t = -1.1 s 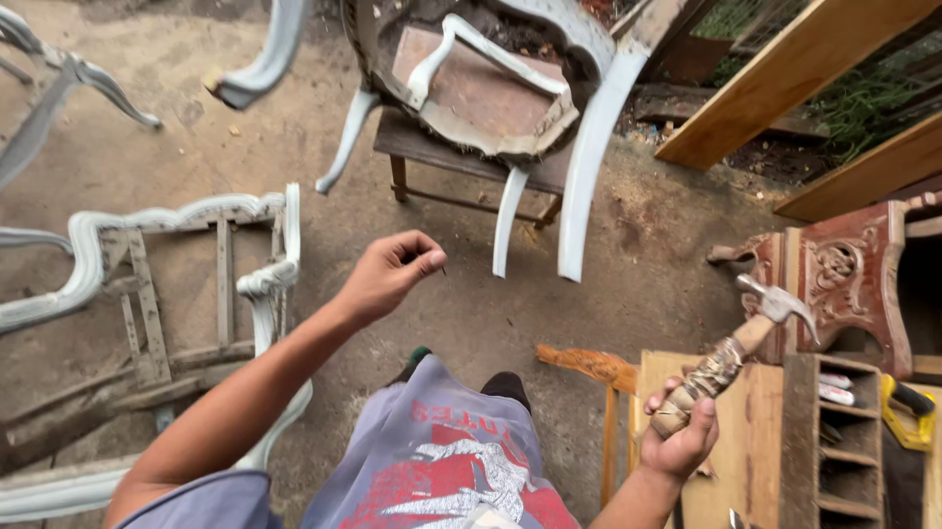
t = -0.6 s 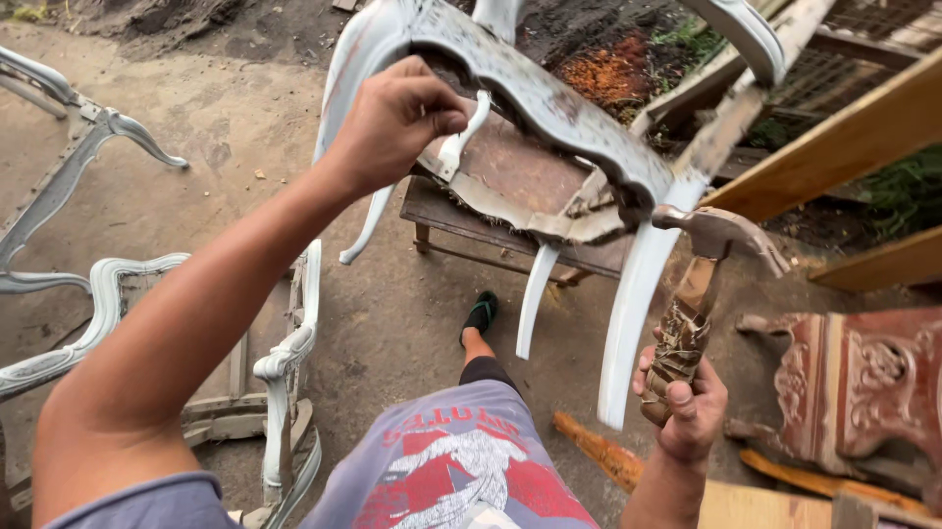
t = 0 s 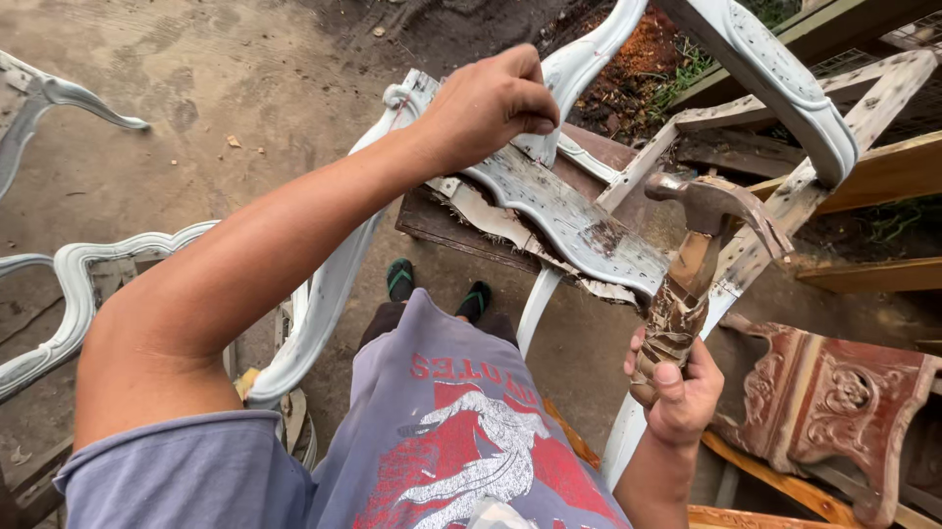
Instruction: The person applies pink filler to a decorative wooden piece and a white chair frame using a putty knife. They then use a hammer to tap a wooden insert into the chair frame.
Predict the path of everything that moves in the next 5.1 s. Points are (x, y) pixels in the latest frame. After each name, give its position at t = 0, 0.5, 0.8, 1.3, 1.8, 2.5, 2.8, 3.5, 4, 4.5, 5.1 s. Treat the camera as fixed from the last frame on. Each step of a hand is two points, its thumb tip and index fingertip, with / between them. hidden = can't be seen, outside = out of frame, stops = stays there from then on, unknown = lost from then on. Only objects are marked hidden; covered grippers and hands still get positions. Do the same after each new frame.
claw hammer with wrapped wooden handle: (689, 272) (670, 254) (649, 257) (599, 234) (634, 243) (662, 263) (699, 299) (641, 265) (627, 259) (616, 246) (648, 266)
left hand: (546, 129)/(548, 118) (537, 145)/(543, 137) (534, 149)/(542, 138) (533, 143)/(533, 140) (531, 143)/(535, 141) (549, 128)/(545, 105) (587, 96)/(530, 113) (584, 130)/(537, 123) stops
right hand: (669, 367)/(658, 323) (648, 350)/(640, 307) (625, 344)/(622, 311) (590, 321)/(605, 290) (602, 328)/(616, 298) (626, 351)/(634, 312) (640, 362)/(654, 321) (606, 336)/(612, 322) (597, 332)/(605, 323) (592, 327)/(606, 310) (601, 340)/(626, 320)

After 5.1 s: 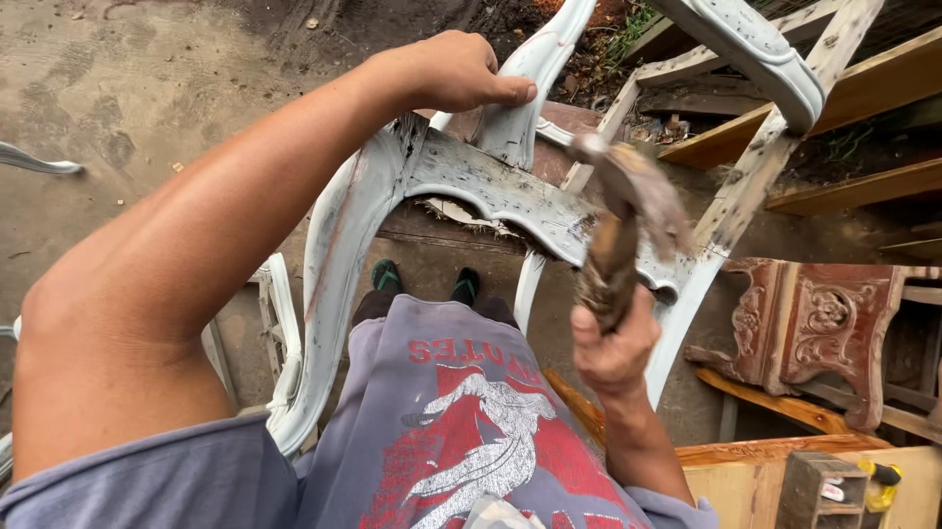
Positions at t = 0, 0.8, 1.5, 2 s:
claw hammer with wrapped wooden handle: (615, 232) (669, 257) (561, 229) (712, 323)
right hand: (579, 315)/(600, 288) (604, 334)/(619, 297) (544, 297)/(570, 269) (598, 345)/(625, 300)

